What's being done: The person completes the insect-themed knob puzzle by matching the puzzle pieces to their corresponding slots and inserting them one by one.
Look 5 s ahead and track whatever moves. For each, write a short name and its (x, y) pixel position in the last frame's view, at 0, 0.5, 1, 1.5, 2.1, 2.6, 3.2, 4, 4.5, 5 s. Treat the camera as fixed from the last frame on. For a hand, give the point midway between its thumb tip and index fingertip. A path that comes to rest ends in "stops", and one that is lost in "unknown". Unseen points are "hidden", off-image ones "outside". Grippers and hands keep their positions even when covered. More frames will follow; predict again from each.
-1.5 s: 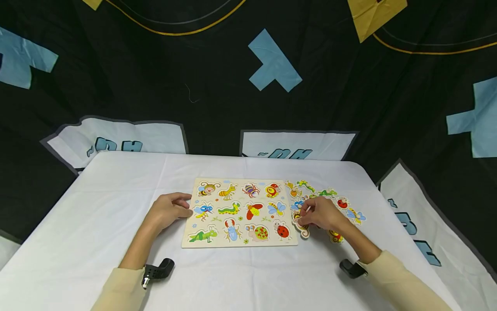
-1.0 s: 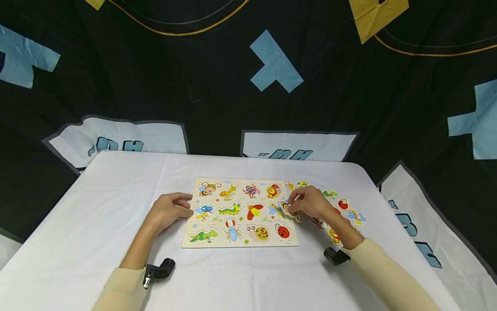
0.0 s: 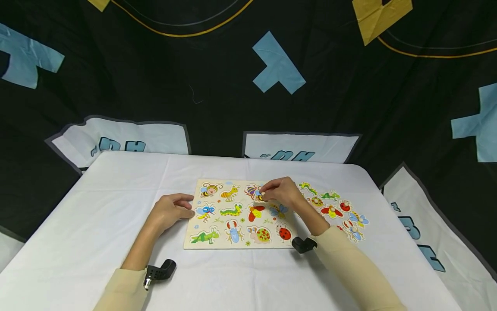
bee puzzle piece: (262, 196) (250, 193) (235, 191) (220, 189) (211, 190) stops
right hand: (255, 194) (243, 190) (230, 188) (215, 186) (207, 187) (202, 188) (200, 188) (202, 188) (218, 185) (242, 183)

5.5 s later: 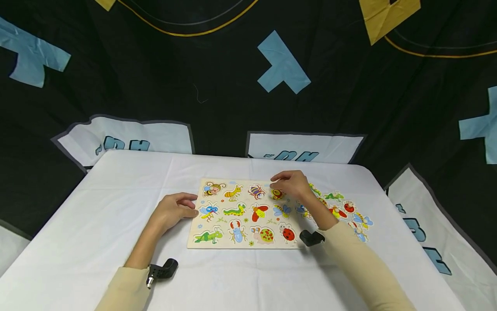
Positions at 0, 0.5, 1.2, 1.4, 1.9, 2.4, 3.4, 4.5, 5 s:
orange ant puzzle piece: (299, 193) (299, 193) (299, 193) (300, 193) (299, 193) (299, 193) (289, 190) (263, 192) (247, 194)
right hand: (265, 182) (282, 183) (292, 189) (292, 190) (291, 191) (291, 191) (281, 190) (257, 191) (242, 192)

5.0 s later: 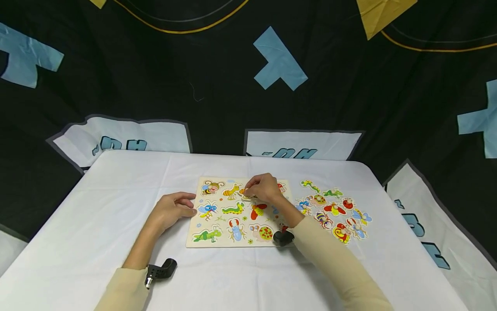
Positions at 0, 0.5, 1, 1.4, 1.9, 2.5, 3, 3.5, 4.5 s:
orange ant puzzle piece: (245, 193) (236, 194) (231, 193) stops
right hand: (240, 191) (230, 190) (226, 190) (224, 190) (223, 190) (223, 190) (223, 191) (223, 191) (247, 186)

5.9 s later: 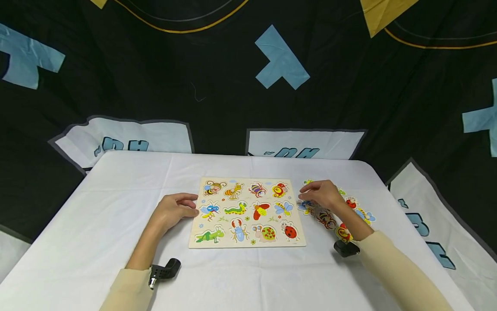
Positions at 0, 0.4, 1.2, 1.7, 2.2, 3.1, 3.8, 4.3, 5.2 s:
striped spider puzzle piece: (326, 219) (326, 219) (326, 219) (326, 220) (326, 220) (326, 220) (326, 217) (318, 207) (293, 200)
right hand: (294, 193) (301, 200) (314, 211) (318, 218) (318, 219) (317, 218) (318, 214) (311, 207) (286, 196)

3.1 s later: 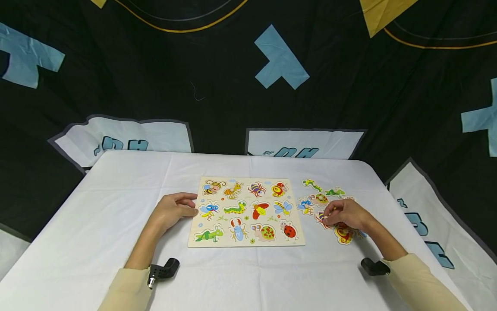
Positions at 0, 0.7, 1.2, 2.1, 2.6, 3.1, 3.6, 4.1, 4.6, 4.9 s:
striped spider puzzle piece: (325, 219) (325, 216) (317, 206) (292, 200) (274, 193) (261, 190) stops
right hand: (316, 217) (317, 213) (310, 207) (285, 196) (269, 190) (258, 186) (253, 187) stops

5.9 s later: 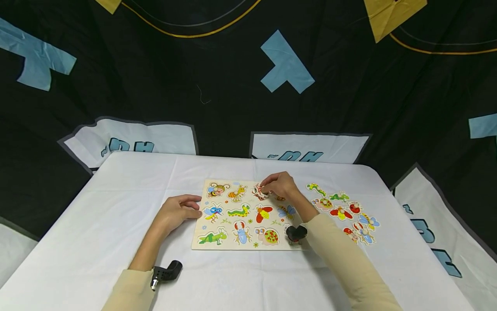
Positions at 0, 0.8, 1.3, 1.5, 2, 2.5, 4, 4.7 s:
right hand: (256, 187) (255, 190) (254, 190) (254, 192) (256, 190) (255, 191) (265, 188) (290, 189)

